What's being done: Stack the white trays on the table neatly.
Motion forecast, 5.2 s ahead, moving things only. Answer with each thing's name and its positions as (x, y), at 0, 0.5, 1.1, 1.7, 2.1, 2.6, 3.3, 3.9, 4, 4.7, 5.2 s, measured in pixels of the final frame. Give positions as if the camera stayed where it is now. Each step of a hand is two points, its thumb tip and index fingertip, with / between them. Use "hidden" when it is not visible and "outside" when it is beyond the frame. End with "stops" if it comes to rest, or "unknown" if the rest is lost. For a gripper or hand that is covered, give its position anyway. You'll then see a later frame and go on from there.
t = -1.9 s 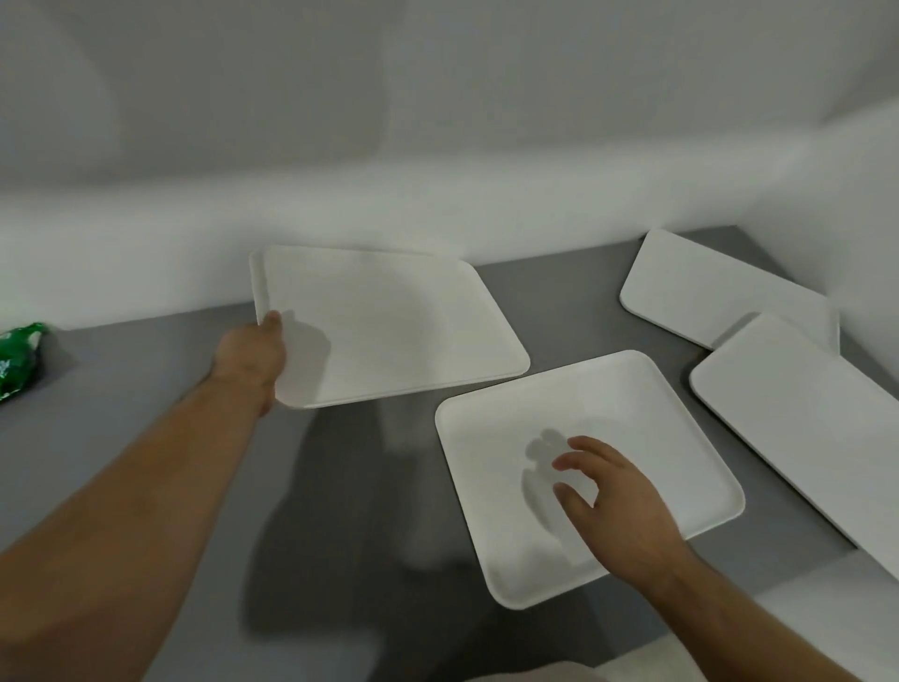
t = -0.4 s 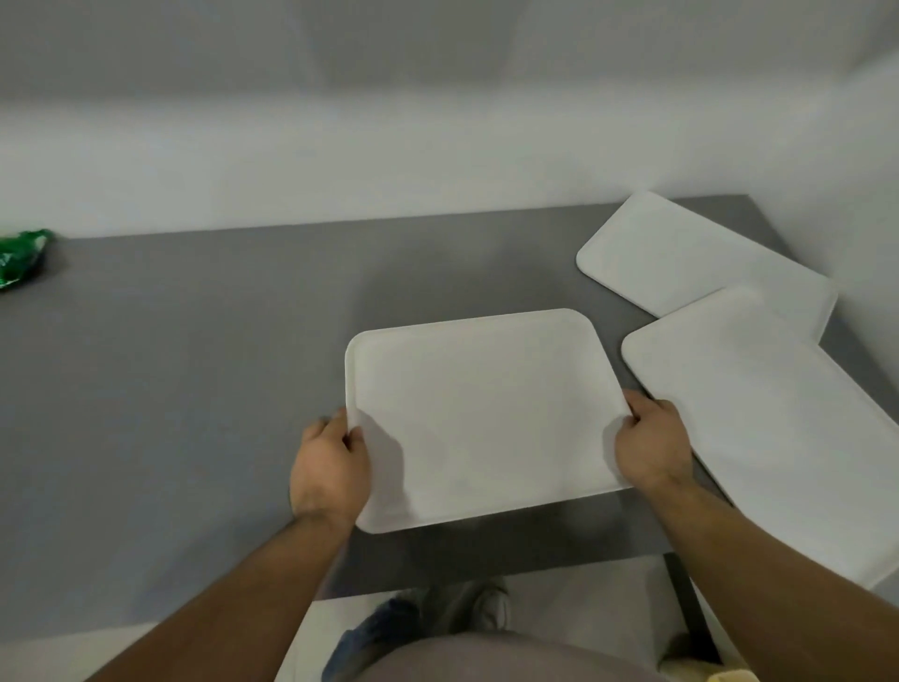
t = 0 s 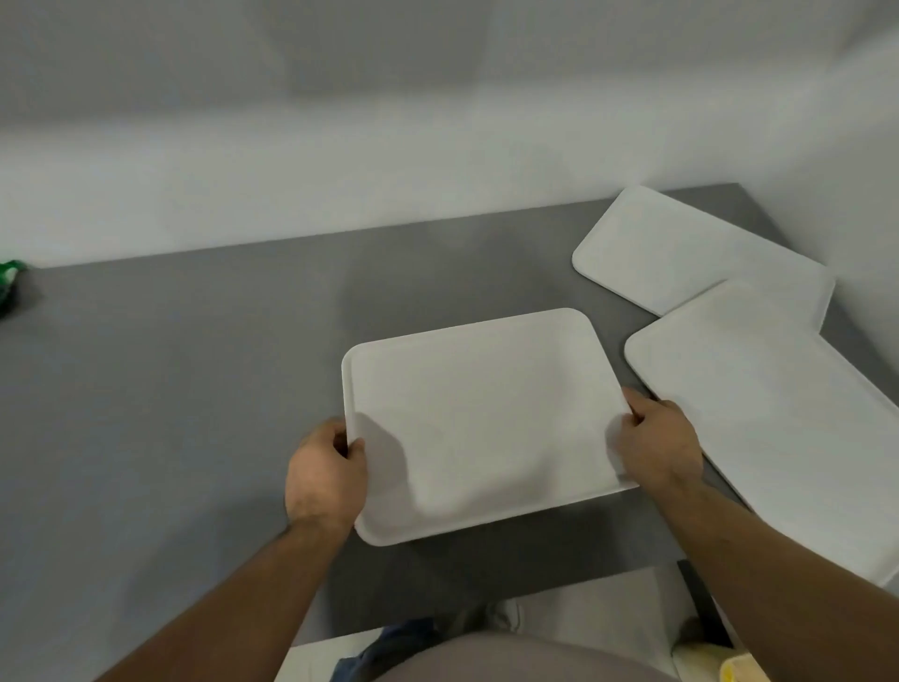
white tray: (483, 422) (474, 371) (476, 356) (476, 356) (476, 356) (476, 356) hidden hidden hidden hidden hidden
white tray: (784, 419) (784, 419) (784, 419) (758, 415) (761, 421) (616, 355) (471, 360) (472, 372) stops
left hand: (355, 442)/(364, 431) (351, 382)/(360, 380) (510, 353)/(508, 331) (647, 370)/(647, 344) (619, 349)/(611, 339) (487, 277)/(524, 312) (333, 357)/(335, 371) (348, 357)/(355, 344) (349, 358)/(352, 345) (361, 362)/(352, 327) (525, 309)/(521, 294)
right hand: (635, 418)/(624, 393) (605, 386)/(601, 377) (665, 425)/(685, 408) (895, 540)/outside (866, 556)/(866, 545) (832, 398)/(797, 410) (612, 360)/(603, 350) (602, 372)/(590, 357) (603, 375)/(591, 358) (602, 379)/(598, 361) (749, 349)/(742, 346)

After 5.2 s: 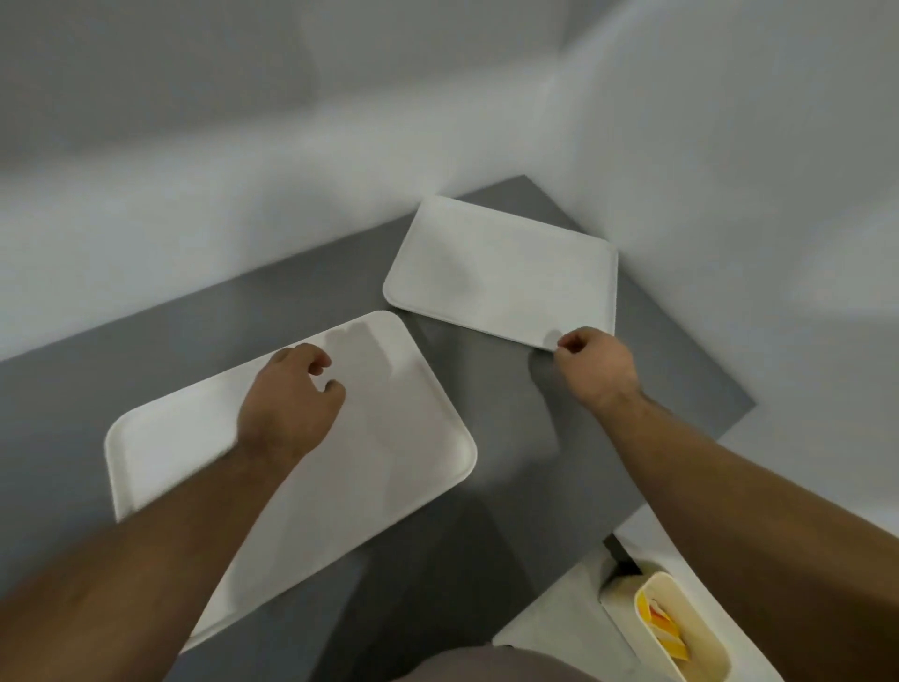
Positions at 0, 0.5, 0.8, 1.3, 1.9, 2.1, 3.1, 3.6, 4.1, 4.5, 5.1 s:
white tray: (506, 273) (502, 279) (506, 276) (454, 284) (317, 427) (314, 455) (309, 454) (306, 452) (288, 458) (338, 411) (459, 282)
left hand: (333, 380)/(327, 362) (400, 338)/(396, 327) (400, 341)/(396, 332) (294, 336)/(322, 353) (113, 506)/(129, 501) (102, 539)/(121, 542) (119, 529)/(134, 524) (124, 526)/(132, 523) (221, 656)/(188, 518) (265, 574)/(249, 459) (437, 377)/(411, 307)
right hand: (563, 350)/(558, 347) (616, 310)/(615, 309) (611, 297)/(607, 294) (597, 291)/(590, 300) (455, 362)/(453, 366) (448, 389)/(443, 387) (438, 384)/(433, 364) (438, 401)/(438, 370) (371, 491)/(406, 425) (426, 474)/(432, 422) (550, 324)/(539, 303)

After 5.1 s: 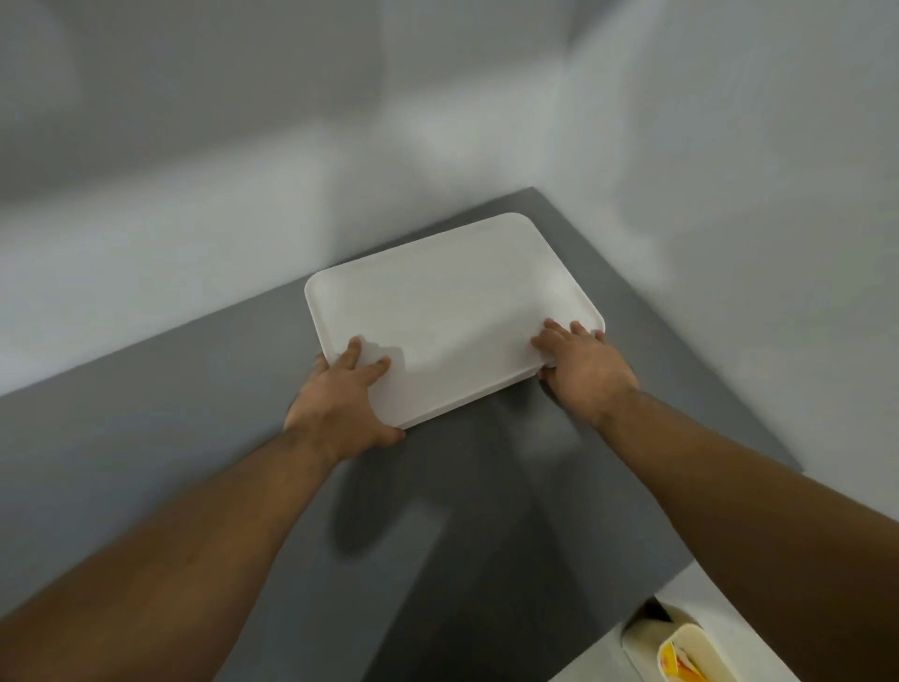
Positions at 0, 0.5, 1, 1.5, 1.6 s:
white tray: (449, 315) (494, 258) (499, 253) (498, 259) (500, 263)
left hand: (410, 435)/(388, 350) (467, 364)/(437, 293) (478, 357)/(443, 290) (492, 347)/(444, 298) (491, 336)/(449, 295)
right hand: (548, 368)/(537, 342) (603, 295)/(580, 283) (606, 283)/(581, 270) (589, 307)/(589, 286) (601, 299)/(605, 281)

